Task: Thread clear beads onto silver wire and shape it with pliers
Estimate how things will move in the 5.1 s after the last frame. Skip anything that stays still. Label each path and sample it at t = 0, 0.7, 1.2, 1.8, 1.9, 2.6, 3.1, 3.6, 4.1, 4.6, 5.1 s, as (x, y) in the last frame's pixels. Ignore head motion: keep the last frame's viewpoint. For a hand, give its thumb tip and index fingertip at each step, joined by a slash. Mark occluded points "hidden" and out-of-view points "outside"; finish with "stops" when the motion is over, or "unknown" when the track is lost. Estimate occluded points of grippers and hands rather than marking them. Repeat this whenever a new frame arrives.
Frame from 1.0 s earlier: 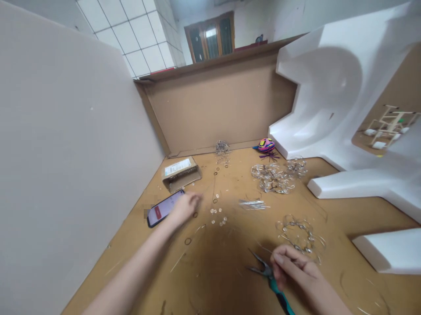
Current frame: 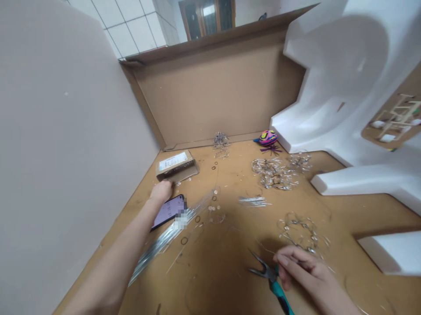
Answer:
thin silver wire: (276, 255) (285, 272) (283, 277) (278, 272) (278, 273) (277, 285) (277, 282) (279, 283) (273, 282) (272, 281) (278, 289)
clear bead: hidden (250, 249) (258, 255) (264, 262) (265, 263) hidden hidden hidden hidden hidden hidden
right hand: (277, 254)/(276, 267) (288, 273)/(286, 280) (285, 277)/(286, 287) (281, 273)/(283, 283) (281, 272)/(282, 284) (278, 294)/(276, 299) (277, 286)/(279, 298) (279, 291)/(280, 300) (277, 285)/(275, 290) (274, 288)/(273, 283) (280, 289)/(276, 288)

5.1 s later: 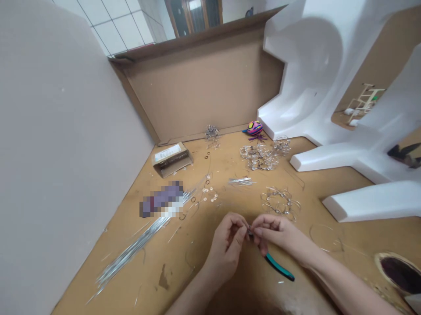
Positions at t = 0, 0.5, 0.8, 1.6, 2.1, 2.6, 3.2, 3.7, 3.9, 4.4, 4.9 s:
thin silver wire: (252, 230) (251, 229) (255, 219) (257, 216) (266, 201) (261, 210) (260, 212) (255, 217) (256, 215) (258, 217) (255, 223)
clear bead: hidden hidden hidden hidden (240, 211) (247, 217) (247, 219) (249, 220) (247, 219) hidden hidden
left hand: (243, 227)/(245, 232) (237, 223)/(241, 225) (188, 177)/(190, 177) (177, 170)/(176, 171) (238, 209)/(237, 208) (245, 219)/(247, 218) (246, 221)/(246, 220) (249, 224)/(248, 220) (246, 222)/(247, 218) (259, 242)/(269, 236) (266, 246)/(270, 247)
right hand: (252, 229)/(252, 233) (254, 232)/(250, 231) (257, 217)/(251, 219) (258, 215)/(251, 219) (269, 205)/(263, 199) (265, 213)/(261, 206) (264, 215)/(260, 209) (259, 215)/(254, 212) (260, 214)/(255, 210) (261, 212)/(259, 207) (257, 218)/(252, 214)

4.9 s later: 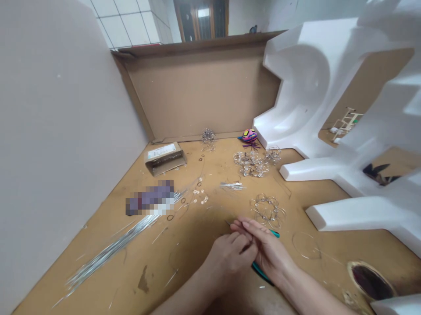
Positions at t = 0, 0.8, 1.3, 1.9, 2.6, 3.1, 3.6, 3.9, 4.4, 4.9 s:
thin silver wire: (242, 228) (236, 234) (242, 224) (249, 219) (240, 228) (239, 228) (239, 229) (240, 228) (241, 225) (241, 232)
clear bead: hidden hidden hidden (222, 205) (226, 214) (226, 214) (227, 215) (228, 218) hidden hidden
left hand: (251, 252)/(255, 252) (226, 225)/(227, 233) (171, 171)/(171, 171) (216, 201)/(218, 198) (224, 214)/(225, 217) (223, 213)/(224, 219) (225, 214)/(224, 220) (227, 217)/(226, 217) (236, 226)/(236, 227) (230, 225)/(230, 230)
right hand: (244, 223)/(240, 219) (238, 239)/(233, 240) (242, 222)/(238, 230) (248, 218)/(242, 219) (242, 227)/(235, 232) (241, 226)/(235, 232) (240, 227)/(235, 233) (241, 226)/(237, 233) (241, 226)/(240, 223) (240, 233)/(242, 234)

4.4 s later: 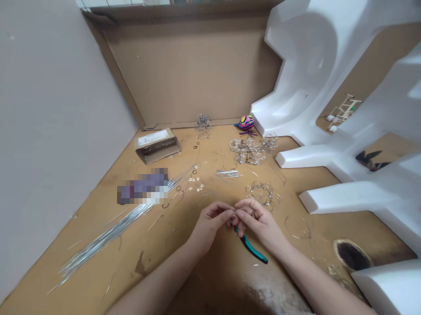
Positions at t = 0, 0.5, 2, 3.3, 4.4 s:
thin silver wire: (237, 211) (237, 217) (247, 197) (235, 209) (236, 210)
clear bead: hidden hidden (222, 199) (221, 204) (222, 210)
left hand: (233, 212)/(232, 213) (226, 211)/(226, 215) (219, 198)/(223, 195) (220, 205)/(219, 200) (225, 212)/(220, 204)
right hand: (238, 212)/(237, 209) (236, 218)/(238, 219) (248, 198)/(244, 203) (236, 206)/(232, 220) (236, 205)/(236, 226)

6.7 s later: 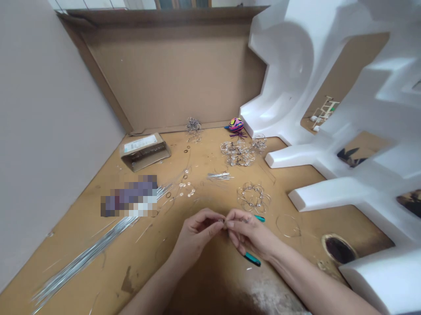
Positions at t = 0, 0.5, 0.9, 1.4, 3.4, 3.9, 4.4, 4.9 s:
thin silver wire: (227, 223) (229, 224) (227, 222) (224, 221) hidden hidden (237, 210) (235, 212)
left hand: (222, 225)/(222, 222) (225, 225)/(227, 219) (222, 223)/(223, 218) (219, 223)/(220, 227) (154, 152)/(151, 150) (164, 145)/(161, 143) (167, 153)/(168, 152) (207, 203)/(211, 204)
right hand: (227, 222)/(228, 228) (227, 221)/(230, 229) (227, 221)/(223, 221) (224, 225)/(223, 224) unknown

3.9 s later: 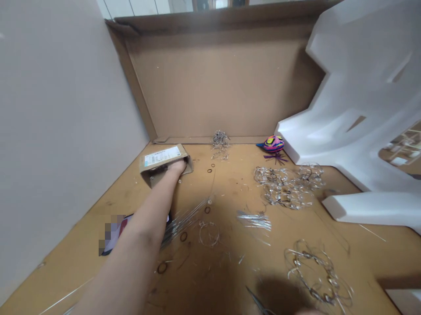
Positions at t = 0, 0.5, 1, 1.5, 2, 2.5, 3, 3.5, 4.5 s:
clear bead: hidden hidden (264, 309) (251, 299) (251, 300) (251, 300) outside hidden hidden
left hand: (187, 159)/(184, 156) (190, 172)/(191, 170) (258, 307)/(263, 308) (247, 304)/(248, 297) (246, 303)/(249, 300) (247, 306)/(248, 295) outside/(252, 306) outside outside

